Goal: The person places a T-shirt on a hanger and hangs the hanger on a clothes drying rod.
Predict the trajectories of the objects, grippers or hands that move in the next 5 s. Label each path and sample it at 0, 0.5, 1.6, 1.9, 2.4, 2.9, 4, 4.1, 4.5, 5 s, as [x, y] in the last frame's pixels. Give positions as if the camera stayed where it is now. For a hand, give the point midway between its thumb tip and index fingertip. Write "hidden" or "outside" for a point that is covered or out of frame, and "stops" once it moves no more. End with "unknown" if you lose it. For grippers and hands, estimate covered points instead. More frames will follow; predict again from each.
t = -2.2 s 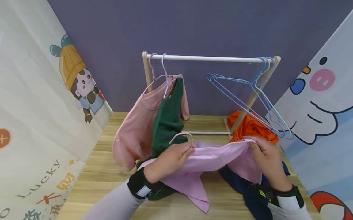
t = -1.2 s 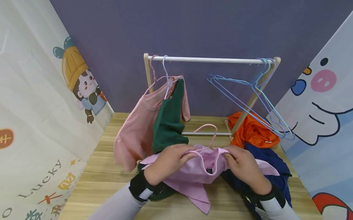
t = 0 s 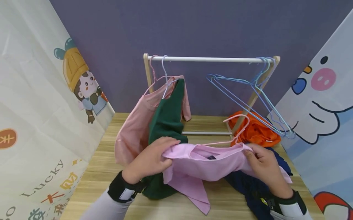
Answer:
light pink long-sleeved shirt: [205, 167] [204, 170] [206, 156] [206, 156] [206, 163] [208, 162] [217, 167] [217, 167] [220, 169] [226, 154]
pink wire hanger: [232, 141] [224, 145] [199, 125] [200, 127] [213, 136] [226, 133] [249, 140] [257, 142] [255, 143] [271, 129]
left hand: [178, 150] [193, 156] [174, 141] [174, 141] [183, 149] [184, 144] [166, 138] [169, 141] [181, 148] [166, 131]
right hand: [245, 150] [237, 152] [269, 143] [270, 147] [249, 145] [253, 148] [273, 161] [276, 162] [275, 164] [282, 161]

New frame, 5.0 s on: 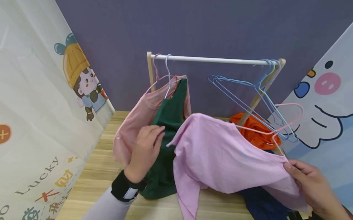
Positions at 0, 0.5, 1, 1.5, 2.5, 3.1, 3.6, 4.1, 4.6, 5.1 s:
light pink long-sleeved shirt: [226, 158] [215, 145] [198, 146] [188, 129] [180, 141] [179, 140] [180, 132] stops
pink wire hanger: [274, 133] [247, 110] [216, 99] [200, 68] [187, 76] stops
navy blue printed shirt: [262, 200] [262, 200] [262, 200] [262, 200] [262, 200] [262, 200] [262, 200] [251, 179] [250, 179] [241, 178]
left hand: [166, 132] [158, 128] [160, 130] [158, 126] stops
right hand: [285, 166] [255, 150] [219, 135] [199, 103] [177, 108] [185, 115] [239, 148] [256, 177] [254, 181] [239, 179]

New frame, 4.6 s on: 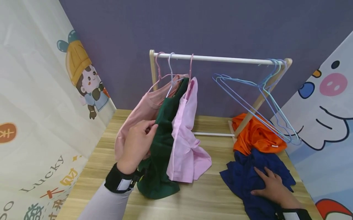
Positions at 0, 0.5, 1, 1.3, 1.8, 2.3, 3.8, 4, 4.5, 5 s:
navy blue printed shirt: [254, 182] [244, 181] [228, 180] [218, 177] [206, 173] stops
blue wire hanger: [260, 87] [260, 87] [260, 87] [260, 87] [260, 87] [260, 87] [253, 87] [252, 87] [259, 87] [249, 120]
right hand: [256, 182] [241, 181] [222, 179] [211, 175] [198, 167] [196, 167] [260, 103] [260, 103] [263, 99] [257, 138]

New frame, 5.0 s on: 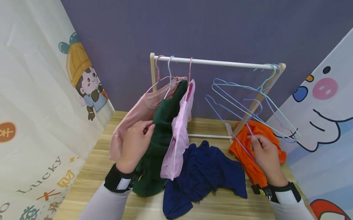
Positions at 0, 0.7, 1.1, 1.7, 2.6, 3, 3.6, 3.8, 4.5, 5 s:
blue wire hanger: [246, 122] [232, 157] [234, 157] [232, 157] [232, 157] [234, 155] [234, 152] [241, 152] [254, 171] [252, 171]
left hand: [154, 125] [154, 124] [159, 148] [189, 186] [188, 171] [193, 176] [197, 174] [194, 163] [187, 153] [191, 157]
right hand: [254, 139] [239, 173] [239, 172] [238, 173] [238, 173] [236, 166] [234, 151] [241, 152] [259, 173] [253, 172]

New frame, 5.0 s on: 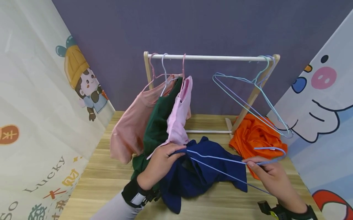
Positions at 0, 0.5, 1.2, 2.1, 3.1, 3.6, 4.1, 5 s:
navy blue printed shirt: [199, 169] [201, 172] [200, 169] [201, 167] [201, 168] [206, 165] [207, 165] [203, 167]
blue wire hanger: [247, 163] [227, 162] [205, 161] [199, 138] [192, 138] [193, 143] [198, 149] [206, 149]
left hand: [188, 153] [199, 165] [204, 164] [197, 143] [190, 142] [191, 148] [196, 153] [199, 155]
right hand: [249, 165] [226, 163] [202, 158] [209, 173] [230, 160] [255, 148] [246, 144] [217, 154]

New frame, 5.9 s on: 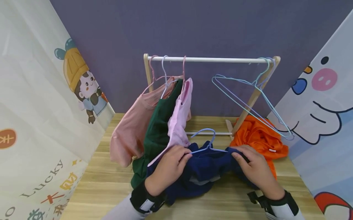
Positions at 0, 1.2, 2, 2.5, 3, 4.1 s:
light pink long-sleeved shirt: [179, 122] [179, 122] [179, 122] [179, 122] [179, 122] [180, 136]
navy blue printed shirt: [207, 170] [209, 169] [210, 174] [212, 175] [218, 177] hidden
blue wire hanger: [210, 148] [205, 146] [230, 151] [242, 152] [256, 153] hidden
left hand: [193, 156] [191, 155] [185, 158] [179, 158] [182, 159] [180, 118]
right hand: [235, 152] [256, 153] [254, 165] [270, 167] [283, 168] unknown

